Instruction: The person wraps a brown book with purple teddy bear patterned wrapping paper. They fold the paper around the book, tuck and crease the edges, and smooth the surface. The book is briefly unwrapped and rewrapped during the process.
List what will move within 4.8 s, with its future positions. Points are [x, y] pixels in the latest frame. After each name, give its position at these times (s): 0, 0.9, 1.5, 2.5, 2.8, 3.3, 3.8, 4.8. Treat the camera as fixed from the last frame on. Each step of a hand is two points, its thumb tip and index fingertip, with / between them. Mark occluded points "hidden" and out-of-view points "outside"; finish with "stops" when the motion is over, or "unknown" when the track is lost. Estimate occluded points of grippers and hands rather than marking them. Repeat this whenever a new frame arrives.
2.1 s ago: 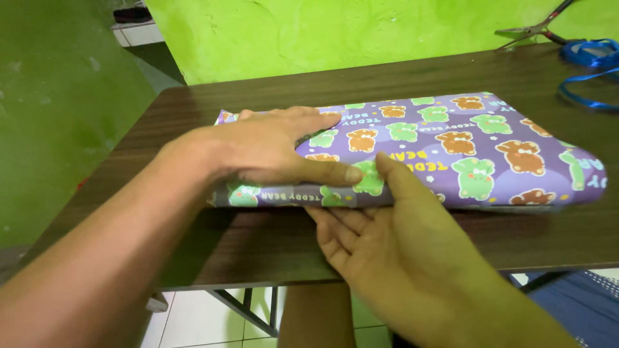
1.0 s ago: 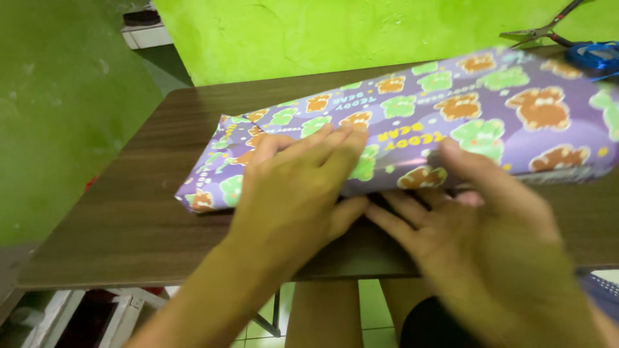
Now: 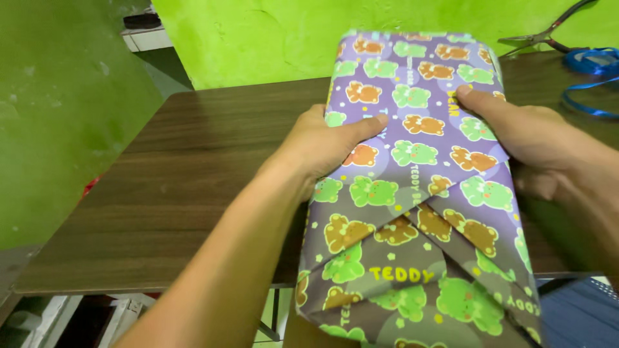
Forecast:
book wrapped in purple teddy bear paper: [416, 179] [382, 185] [388, 184] [392, 191] [396, 194] [400, 186] [395, 188] [394, 193]
left hand: [380, 122]/[374, 121] [238, 126]/[257, 124] [335, 98]/[326, 113] [320, 55]/[322, 64] [319, 36]/[324, 54] [367, 151]/[326, 117] [410, 173]/[372, 130] [340, 112]/[263, 76]
right hand: [459, 98]/[448, 121] [382, 179]/[414, 104] [389, 154]/[391, 122] [385, 82]/[404, 96] [391, 77]/[394, 92] [432, 43]/[411, 87] [410, 97]/[408, 90] [404, 103]/[431, 79]

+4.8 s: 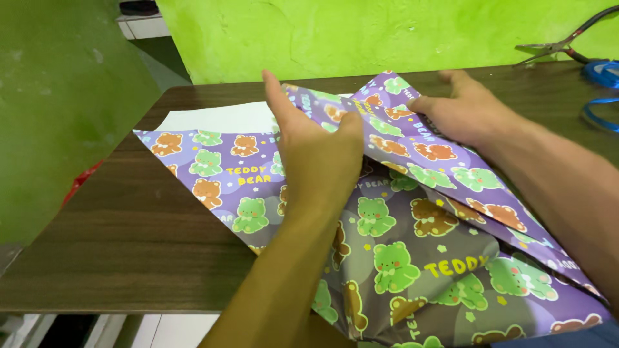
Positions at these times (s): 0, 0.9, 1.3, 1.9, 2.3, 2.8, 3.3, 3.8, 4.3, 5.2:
book wrapped in purple teddy bear paper: [401, 203] [403, 206] [403, 204] [408, 208] [397, 204] [398, 207] [393, 211] [398, 208] [399, 209] [393, 213]
left hand: [349, 116]/[262, 72] [405, 140]/[367, 127] [417, 126]/[395, 114] [393, 113]/[377, 120] [405, 98]/[361, 60] [395, 120]/[382, 123] [407, 93]/[387, 102] [406, 102]/[388, 80] [436, 134]/[429, 125] [429, 130]/[436, 84]
right hand: [413, 105]/[441, 80] [427, 111]/[438, 111] [439, 108]/[435, 107] [446, 115]/[446, 113] [434, 111]/[435, 96] [444, 111]/[450, 108] [442, 128]/[443, 115] [466, 116]/[466, 103] [451, 124]/[468, 112] [442, 120]/[425, 114]

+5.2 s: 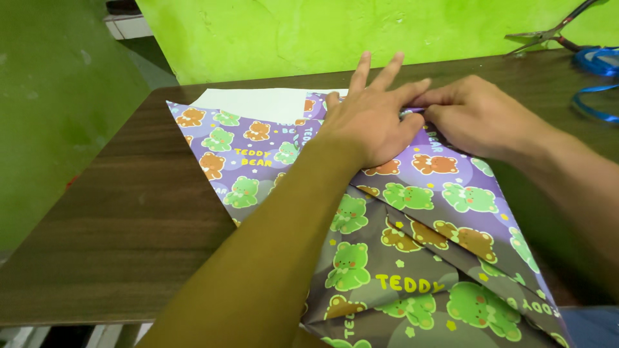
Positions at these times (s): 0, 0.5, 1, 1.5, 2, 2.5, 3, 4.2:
book wrapped in purple teddy bear paper: [382, 208] [375, 212] [371, 214] [366, 210] [370, 214] [369, 217] [367, 212] [370, 208]
left hand: [416, 124]/[423, 77] [426, 117]/[415, 110] [431, 128]/[414, 131] [430, 130]/[412, 129] [425, 125]/[389, 129] [422, 128]/[396, 140] [406, 124]/[390, 125] [260, 134]/[186, 100]
right hand: [430, 114]/[414, 108] [455, 132]/[454, 122] [445, 126]/[467, 133] [433, 119]/[461, 131] [432, 126]/[438, 134] [453, 133]/[440, 135] [421, 127]/[420, 133] [412, 127]/[393, 105]

